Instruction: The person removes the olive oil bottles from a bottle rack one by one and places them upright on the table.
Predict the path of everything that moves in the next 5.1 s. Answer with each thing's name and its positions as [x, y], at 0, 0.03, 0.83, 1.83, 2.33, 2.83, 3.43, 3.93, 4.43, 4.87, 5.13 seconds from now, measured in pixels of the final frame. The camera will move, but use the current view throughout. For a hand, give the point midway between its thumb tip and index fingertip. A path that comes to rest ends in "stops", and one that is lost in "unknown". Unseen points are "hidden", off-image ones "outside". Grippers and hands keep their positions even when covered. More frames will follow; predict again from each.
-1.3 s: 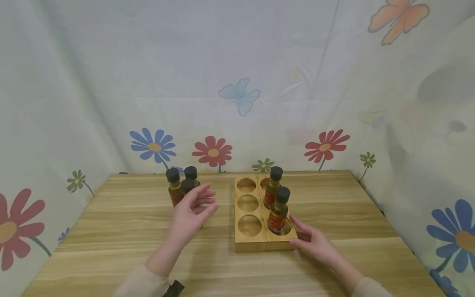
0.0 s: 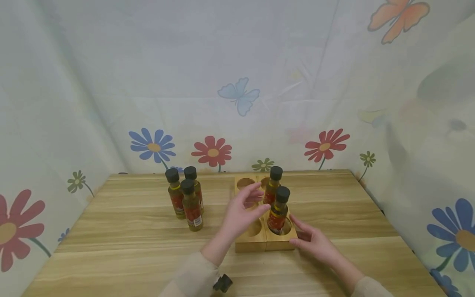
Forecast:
olive oil bottle with black cap and red label: [279, 212] [279, 212] [279, 212] [279, 215] [281, 210] [275, 205] [254, 202] [234, 204] [213, 207] [197, 214] [185, 218]
left hand: [261, 193] [262, 193] [277, 192] [278, 192] [277, 188] [268, 181] [246, 179] [225, 179] [204, 184] [187, 191] [176, 194]

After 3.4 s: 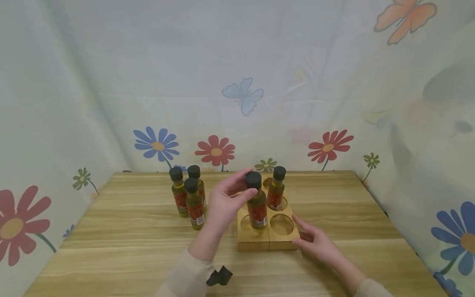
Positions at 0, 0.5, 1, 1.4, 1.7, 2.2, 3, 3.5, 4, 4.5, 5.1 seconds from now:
olive oil bottle with black cap and red label: [257, 202] [237, 203] [216, 206] [200, 213] [188, 216] [177, 215] [177, 209] stops
left hand: [249, 179] [228, 178] [208, 183] [191, 190] [179, 193] [169, 192] [169, 186] [170, 185] [168, 186] [161, 189] [165, 191]

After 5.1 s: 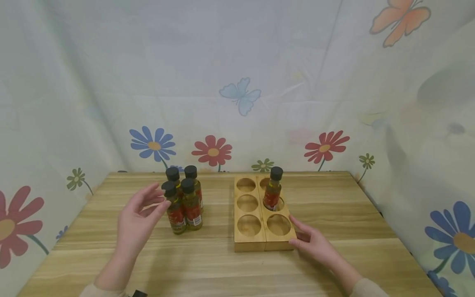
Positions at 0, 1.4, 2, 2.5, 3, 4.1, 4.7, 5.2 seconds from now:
left hand: [162, 191] [223, 198] [239, 195] [254, 187] [262, 177] [272, 170] [270, 169] [268, 163]

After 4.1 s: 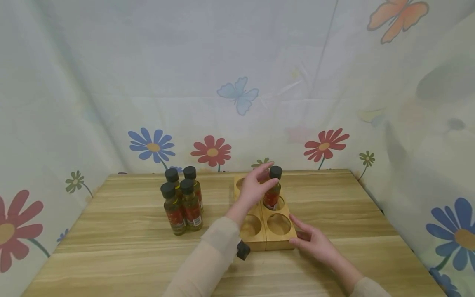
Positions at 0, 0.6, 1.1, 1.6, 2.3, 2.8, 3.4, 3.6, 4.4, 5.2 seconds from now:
olive oil bottle with black cap and red label: [272, 190] [272, 188] [273, 184] [264, 182] [244, 189] [227, 196] [216, 203] [211, 207] [196, 216] [185, 222]
left hand: [271, 170] [269, 169] [267, 163] [256, 160] [235, 166] [218, 171] [206, 179] [203, 184] [189, 194] [177, 199]

